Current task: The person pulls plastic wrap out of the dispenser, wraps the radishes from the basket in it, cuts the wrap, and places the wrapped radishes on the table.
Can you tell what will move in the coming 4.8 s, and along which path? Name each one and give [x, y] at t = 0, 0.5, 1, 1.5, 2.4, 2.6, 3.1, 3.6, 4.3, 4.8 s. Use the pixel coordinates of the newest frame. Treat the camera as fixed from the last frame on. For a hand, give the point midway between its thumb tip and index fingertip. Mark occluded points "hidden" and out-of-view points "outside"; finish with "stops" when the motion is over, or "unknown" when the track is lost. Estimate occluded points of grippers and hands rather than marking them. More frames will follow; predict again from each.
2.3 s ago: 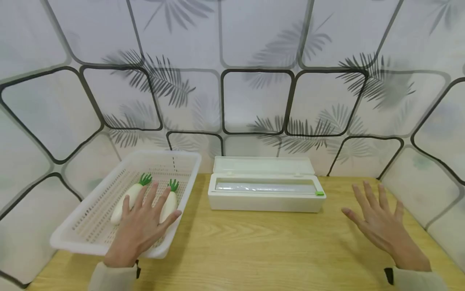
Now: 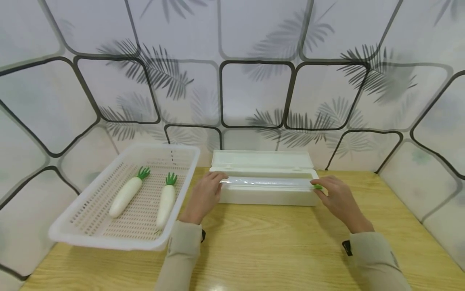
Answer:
clear plastic wrap: [267, 183] [266, 182] [265, 181] [264, 180] [265, 180] [265, 179] [264, 177] [265, 175] [265, 172] [265, 170]
left hand: [225, 180] [221, 181] [224, 182] [222, 175] [225, 175] [225, 172] [225, 170] [225, 166] [224, 160] [224, 156]
right hand: [312, 187] [307, 186] [308, 183] [308, 180] [305, 175] [305, 175] [306, 172] [307, 168] [309, 162] [311, 159]

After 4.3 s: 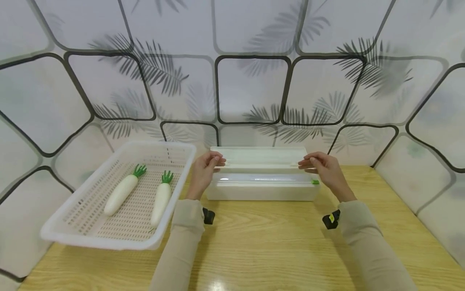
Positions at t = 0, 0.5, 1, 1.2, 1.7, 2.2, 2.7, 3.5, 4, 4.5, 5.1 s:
clear plastic wrap: [262, 169] [262, 167] [263, 165] [264, 165] [264, 162] [264, 160] [265, 158] [268, 157] [270, 166] [274, 189] [269, 217]
left hand: [221, 157] [220, 153] [220, 149] [219, 147] [219, 143] [217, 138] [215, 135] [213, 131] [210, 153] [212, 198] [218, 256]
right hand: [306, 158] [307, 154] [311, 151] [312, 149] [316, 145] [320, 140] [324, 136] [336, 134] [345, 155] [348, 197] [333, 242]

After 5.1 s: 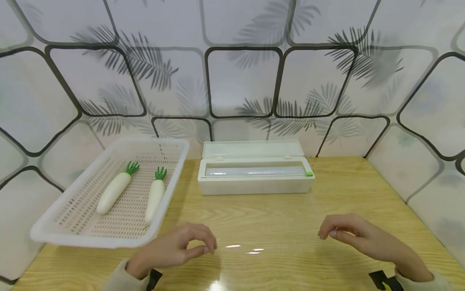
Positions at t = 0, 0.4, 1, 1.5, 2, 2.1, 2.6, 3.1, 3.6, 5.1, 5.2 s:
clear plastic wrap: [262, 211] [259, 220] [259, 223] stops
left hand: [212, 251] [212, 262] [214, 265] [214, 257] [214, 261] [213, 262] [213, 264] [213, 264] [208, 265] [159, 170] [158, 169]
right hand: [325, 234] [313, 246] [312, 254] [309, 251] [314, 255] [314, 254] [314, 254] [313, 251] stops

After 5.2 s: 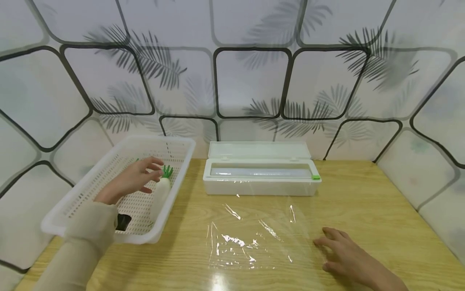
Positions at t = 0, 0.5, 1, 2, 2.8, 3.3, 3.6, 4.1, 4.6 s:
white radish with green top: [161, 196] [161, 196] [161, 196] [160, 196] [161, 195] [158, 187] [155, 182] [156, 179] [160, 179]
left hand: [165, 168] [160, 172] [160, 178] [163, 183] [167, 186] [164, 175] [161, 169] [161, 165] [167, 163]

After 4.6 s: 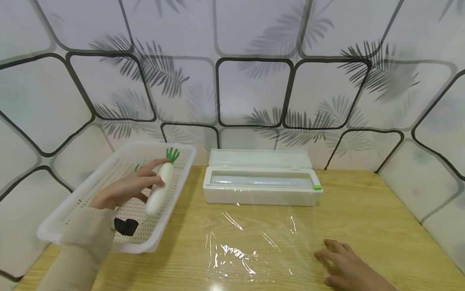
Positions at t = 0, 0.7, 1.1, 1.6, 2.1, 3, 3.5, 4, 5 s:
white radish with green top: [160, 186] [179, 194] [192, 202] [205, 210] [217, 217] [235, 229] [245, 236] [257, 242] [263, 257]
left hand: [167, 170] [188, 178] [203, 186] [216, 195] [228, 206] [244, 221] [254, 233] [266, 242] [276, 262]

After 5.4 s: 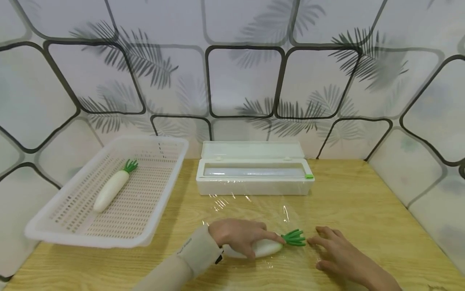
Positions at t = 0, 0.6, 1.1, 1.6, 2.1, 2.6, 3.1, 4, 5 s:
white radish with green top: [258, 247] [260, 243] [258, 235] [258, 229] [258, 235] [259, 232] [259, 234] [258, 230] [258, 230]
left hand: [269, 252] [270, 247] [266, 233] [264, 229] [263, 231] [261, 226] [241, 230] [215, 258] [210, 262]
right hand: [312, 255] [312, 255] [311, 254] [311, 254] [312, 254] [314, 251] [320, 247] [319, 260] [318, 258]

